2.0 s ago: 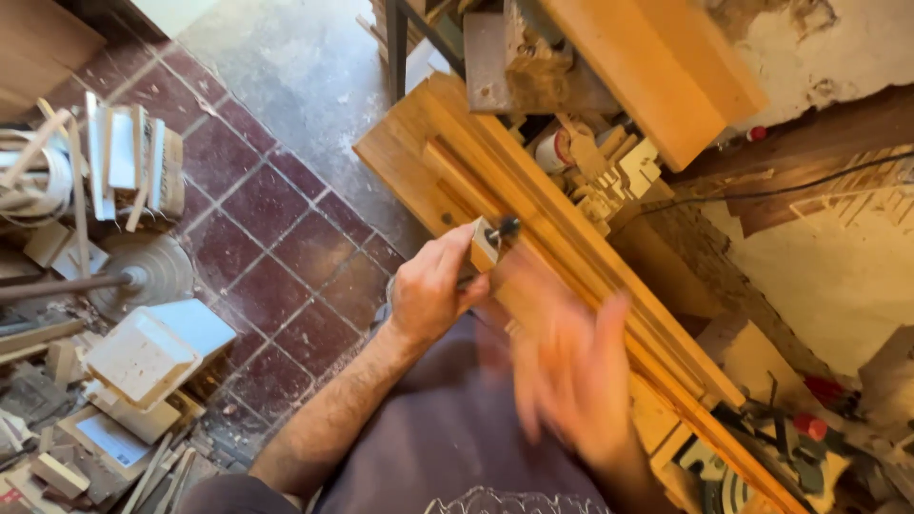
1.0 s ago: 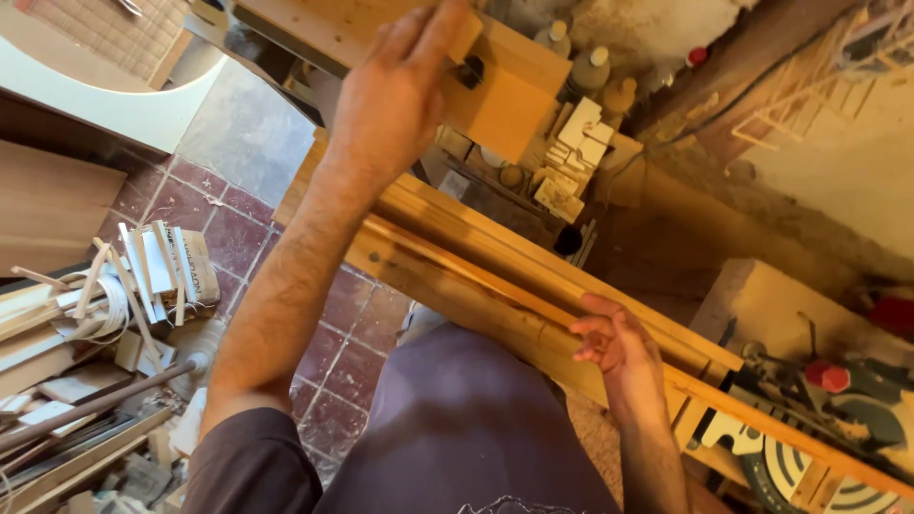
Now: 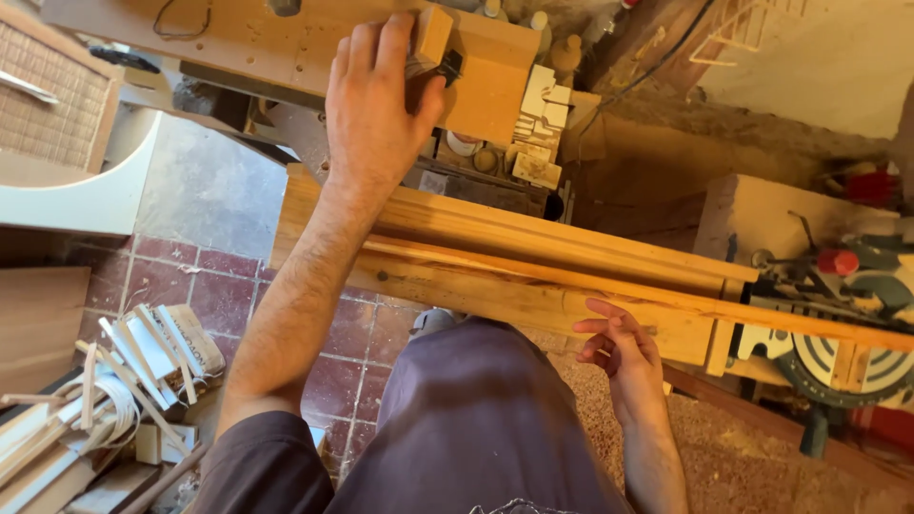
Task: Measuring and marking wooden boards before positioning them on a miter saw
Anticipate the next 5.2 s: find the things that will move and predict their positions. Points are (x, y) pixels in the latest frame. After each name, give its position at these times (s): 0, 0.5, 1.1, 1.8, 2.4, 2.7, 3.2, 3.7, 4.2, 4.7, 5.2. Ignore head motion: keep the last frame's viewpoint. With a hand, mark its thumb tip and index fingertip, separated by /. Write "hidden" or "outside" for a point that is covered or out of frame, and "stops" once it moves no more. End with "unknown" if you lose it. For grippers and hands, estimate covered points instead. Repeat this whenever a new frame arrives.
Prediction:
wooden stop block with black knob: (430, 44) (440, 60) (442, 81) stops
long narrow wooden strip: (643, 296) (643, 296) (621, 292) (597, 277) (581, 271) (576, 272) (581, 271) (634, 283) (681, 298) (671, 283) (673, 281)
left hand: (440, 87)/(408, 21) (446, 98)/(414, 35) (540, 296)/(554, 273) (541, 270)/(553, 253) (508, 261)/(517, 248) (514, 262)/(524, 249) (520, 266)/(534, 252) (613, 292)/(619, 282) (765, 348)/(772, 335) (752, 331)/(768, 320) (769, 340)/(780, 327)
right hand: (614, 316)/(589, 304) (627, 342)/(601, 326) (778, 354)/(751, 348) (767, 334)/(745, 327) (742, 330)/(721, 320) (740, 336)/(723, 322) (756, 328)/(749, 323) (776, 355)/(776, 352) (679, 440)/(670, 434) (601, 496)/(597, 488) outside

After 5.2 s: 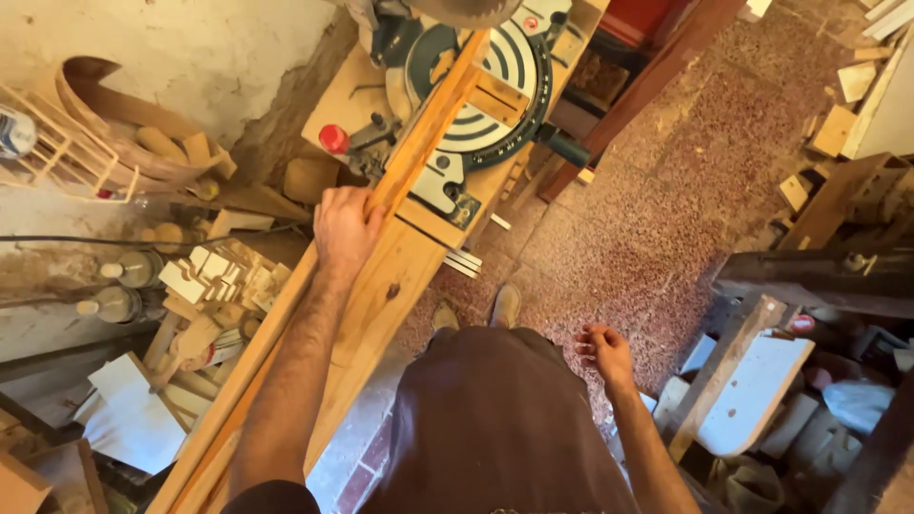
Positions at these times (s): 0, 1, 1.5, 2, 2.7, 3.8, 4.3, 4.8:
long narrow wooden strip: (368, 221) (329, 284) (329, 284) (329, 284) (329, 284) (329, 284) hidden hidden
left hand: (381, 210)/(371, 196) (350, 323)/(343, 314) (334, 472)/(326, 466) (365, 445)/(362, 439) (496, 211)/(481, 185) (689, 161)/(686, 164) (903, 261)/(898, 257) outside
right hand: (591, 334)/(584, 330) (609, 324)/(605, 327) (546, 296)/(548, 297) unknown

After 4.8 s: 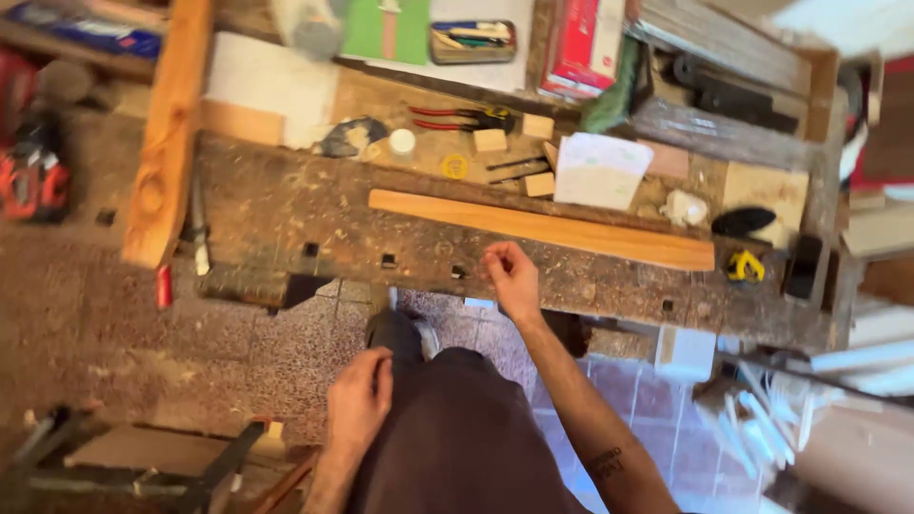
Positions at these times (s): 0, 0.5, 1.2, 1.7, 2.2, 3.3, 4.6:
tapered wooden board: (543, 228) (543, 228) (543, 228) (574, 228) (514, 261) (327, 114) (341, 66)
yellow and black tape measure: (744, 266) (744, 266) (744, 262) (694, 327) (631, 411) (475, 341) (578, 244)
left hand: (384, 366)/(388, 356) (423, 194)/(431, 190) (474, 269)/(474, 263) (485, 234)/(489, 183) (411, 272)/(404, 242) (292, 173)/(254, 167) (465, 25)/(469, 9)
right hand: (487, 259)/(486, 257) (608, 296)/(608, 294) (728, 265)/(747, 252) unknown

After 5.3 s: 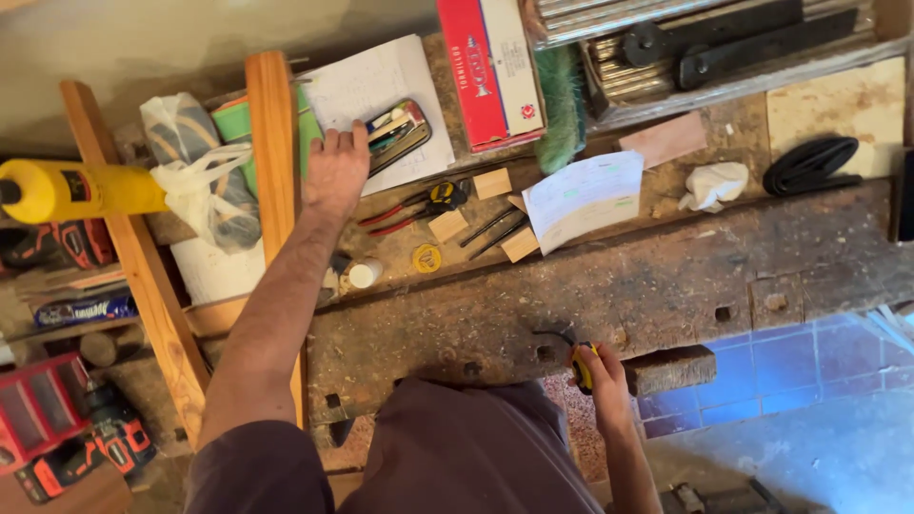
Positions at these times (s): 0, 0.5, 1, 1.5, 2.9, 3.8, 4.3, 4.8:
yellow and black tape measure: (584, 368) (561, 454) outside outside outside outside outside outside
black pen: hidden hidden (501, 483) outside outside outside outside outside
left hand: (356, 146)/(354, 123) (336, 162)/(337, 133) (490, 487)/(504, 478) outside outside outside outside outside
right hand: (583, 351)/(575, 354) (574, 438)/(561, 434) outside outside outside outside outside outside

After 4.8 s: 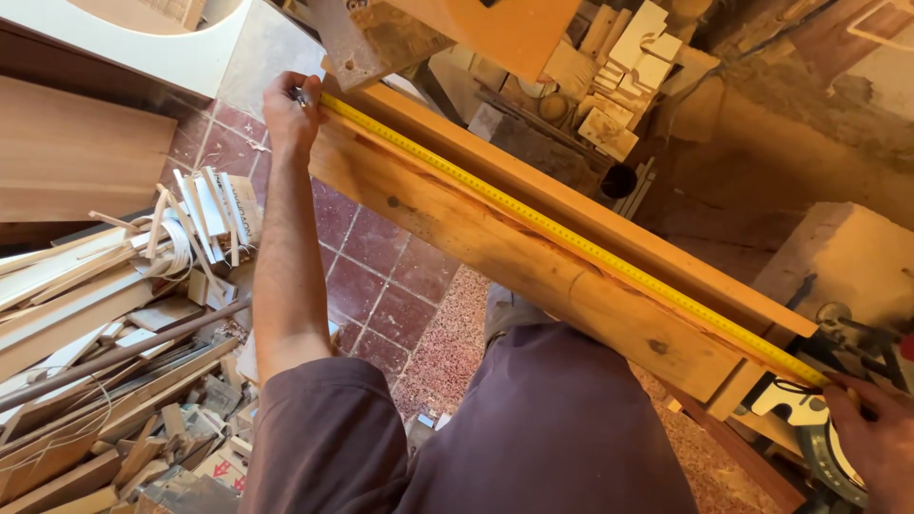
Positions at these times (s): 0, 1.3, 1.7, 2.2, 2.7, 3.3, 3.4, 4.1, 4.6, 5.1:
long narrow wooden strip: (614, 274) (664, 317) (830, 421) (878, 505) outside outside stops
yellow and black tape measure: (845, 393) (876, 425) outside outside outside outside outside outside outside outside
black pen: (301, 97) (808, 397) (815, 415) (747, 412) (723, 392) (871, 506) outside outside outside outside
left hand: (313, 77)/(316, 91) (824, 400)/(837, 393) (832, 402)/(839, 395) (761, 409)/(776, 399) (733, 392)/(747, 382) (909, 504)/(913, 474) outside outside outside outside
right hand: (833, 384)/(835, 373) (840, 406)/(845, 397) outside outside outside outside outside outside outside outside

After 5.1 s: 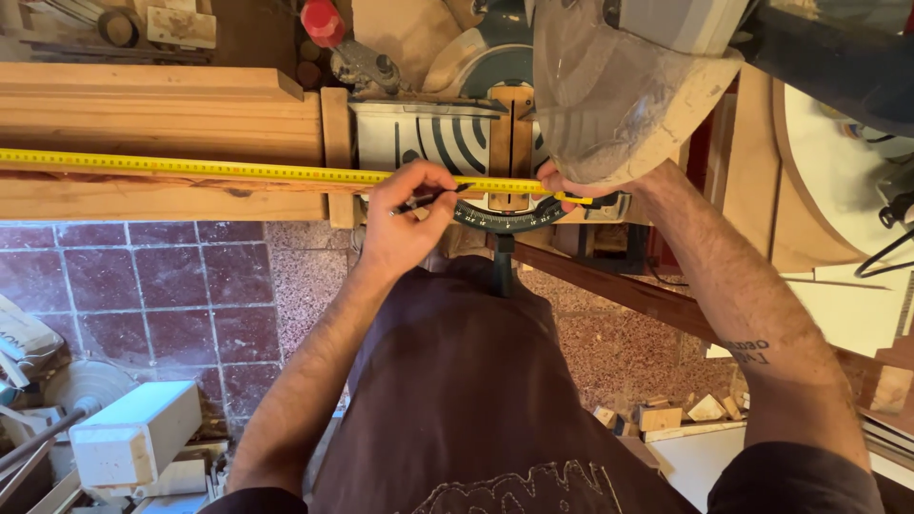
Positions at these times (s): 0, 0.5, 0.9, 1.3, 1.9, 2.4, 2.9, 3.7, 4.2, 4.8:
black pen: (430, 198) (427, 202) (409, 204) (407, 200) (404, 202) (404, 202) (404, 202) (404, 200) (396, 202) (391, 197)
left hand: (456, 192)/(456, 188) (449, 195)/(451, 189) (431, 194)/(432, 191) (427, 190)/(429, 188) (425, 192)/(427, 190) (425, 190)/(427, 188) (425, 192)/(427, 190) (424, 189)/(428, 189) (420, 191)/(421, 189) (412, 189)/(414, 188)
right hand: (552, 179)/(540, 176) (554, 174)/(541, 172) (574, 171)/(563, 170) (562, 181)/(552, 180) (553, 175)/(542, 176) (551, 174)/(540, 176) (547, 175)/(536, 178) (545, 178)/(535, 183) stops

